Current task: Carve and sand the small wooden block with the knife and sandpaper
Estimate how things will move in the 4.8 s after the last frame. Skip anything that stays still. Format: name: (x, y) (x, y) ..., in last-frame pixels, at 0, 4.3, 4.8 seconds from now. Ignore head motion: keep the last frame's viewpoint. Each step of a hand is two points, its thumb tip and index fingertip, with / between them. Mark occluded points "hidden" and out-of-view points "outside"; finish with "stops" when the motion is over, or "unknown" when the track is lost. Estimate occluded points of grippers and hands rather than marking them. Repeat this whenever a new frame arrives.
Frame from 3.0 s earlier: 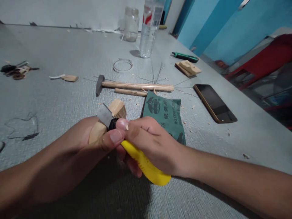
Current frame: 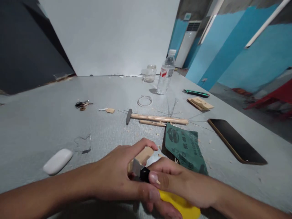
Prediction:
small wooden block: (141, 159) (134, 165) (127, 159)
yellow utility knife: (167, 196) (169, 195) (177, 207)
left hand: (159, 203)/(157, 156) (161, 171)/(142, 144) (153, 175)/(134, 143)
right hand: (148, 170)/(148, 203) (156, 153)/(149, 183) (163, 174)/(148, 181)

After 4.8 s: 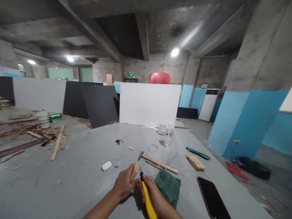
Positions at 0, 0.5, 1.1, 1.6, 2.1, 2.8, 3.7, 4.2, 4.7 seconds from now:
small wooden block: (134, 172) (134, 173) (136, 178) (138, 174) stops
yellow utility knife: (147, 196) (148, 200) (150, 201) (150, 195) (148, 194) (150, 198) (149, 198) (150, 199) (149, 197)
left hand: (141, 180)/(139, 169) (141, 184)/(140, 171) (144, 196)/(138, 181) (145, 179)/(140, 181) (143, 178)/(137, 177) (145, 193)/(140, 168) (146, 189)/(139, 181) (146, 191)/(139, 179) unknown
right hand: (144, 174)/(140, 186) (142, 176)/(139, 190) (139, 183)/(141, 198) (141, 175)/(142, 189) (142, 173)/(141, 186) (140, 181)/(143, 195) (139, 179)/(142, 190) (139, 181)/(143, 187) (140, 179)/(143, 191)

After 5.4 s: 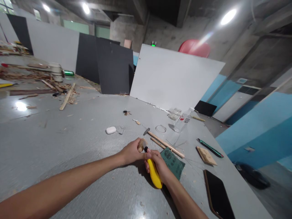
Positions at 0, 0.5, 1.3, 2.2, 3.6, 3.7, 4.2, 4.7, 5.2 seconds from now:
yellow utility knife: (152, 168) (153, 174) (152, 171) (147, 170) (148, 173) (148, 173) (151, 170) stops
left hand: (152, 156)/(144, 148) (149, 169)/(146, 153) (150, 161)/(145, 155) (149, 157)/(144, 155) (143, 164)/(137, 151) (143, 165)/(138, 151) (146, 159)/(139, 150) (148, 153)/(140, 149) (145, 151)/(137, 148)
right hand: (147, 149)/(147, 160) (144, 155)/(144, 167) (146, 150)/(145, 164) (145, 148)/(142, 161) (140, 152)/(140, 165) (141, 152)/(140, 165) (143, 149)/(142, 161) (146, 146)/(145, 157) (146, 146)/(143, 157)

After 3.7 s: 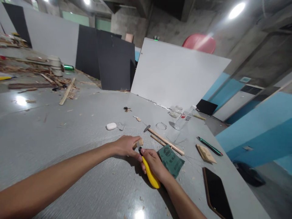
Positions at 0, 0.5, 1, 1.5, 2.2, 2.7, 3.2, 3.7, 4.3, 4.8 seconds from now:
small wooden block: (139, 144) (141, 141) (141, 141) (140, 142) (139, 142) (141, 142) (140, 143) (141, 147) (139, 142) (136, 158)
yellow utility knife: (148, 169) (151, 167) (150, 166) (151, 164) (151, 167) (150, 164) (151, 164) hidden hidden (185, 215)
green-backed brown sandpaper sheet: (171, 161) (171, 161) (171, 161) (171, 161) (171, 161) (171, 161) (171, 161) (184, 175) (197, 189) (170, 183)
left hand: (144, 161)/(138, 147) (146, 155)/(139, 147) (148, 150)/(140, 146) (146, 148)/(137, 144) (147, 153)/(138, 146) (148, 145)/(139, 144) (148, 149)/(139, 145) (145, 150)/(141, 144) (145, 145)/(141, 136) (151, 169)/(143, 157)
right hand: (141, 148)/(140, 161) (144, 145)/(143, 158) (147, 143)/(145, 154) (147, 143)/(144, 153) (144, 146)/(142, 157) (147, 142)/(145, 152) (148, 141)/(145, 151) unknown

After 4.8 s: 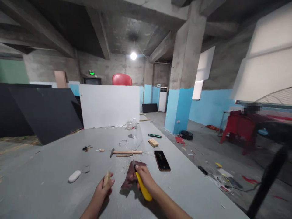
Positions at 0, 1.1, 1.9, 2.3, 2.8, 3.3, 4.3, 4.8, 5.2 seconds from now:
small wooden block: (107, 179) (115, 192) (116, 191) (116, 191) (116, 190) (111, 193) (114, 193) (112, 190) (107, 184)
yellow utility knife: (142, 184) (132, 211) (126, 209) (127, 210) (129, 209) (128, 217) (127, 214) (129, 208) (125, 198)
left hand: (117, 177)/(113, 176) (123, 202)/(123, 184) unknown
right hand: (136, 163)/(134, 174) (120, 196)/(118, 203) (119, 192)/(121, 198) (117, 194)/(120, 203) (123, 182)/(123, 188) (117, 195)/(119, 203) (119, 188)/(122, 199) (123, 181)/(123, 189) (125, 179)/(125, 173)

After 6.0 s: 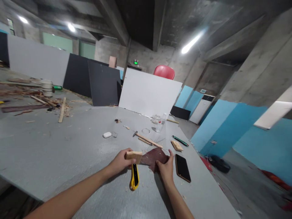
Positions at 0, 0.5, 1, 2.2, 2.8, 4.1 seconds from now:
small wooden block: (134, 157) (130, 160) (130, 162) (131, 161) (133, 160) (134, 160)
green-backed brown sandpaper sheet: (154, 159) (141, 158) (140, 163) (143, 163) (144, 162) (146, 162)
left hand: (137, 160)/(134, 157) (136, 166)/(135, 166) (137, 168)/(137, 168) (133, 164)/(134, 165) (133, 164)/(133, 165) (133, 164)/(132, 163)
right hand: (158, 159)/(168, 150) (142, 169)/(135, 166) (143, 172)/(135, 160) (147, 178)/(138, 157) (147, 177)/(138, 156) (146, 175)/(137, 157)

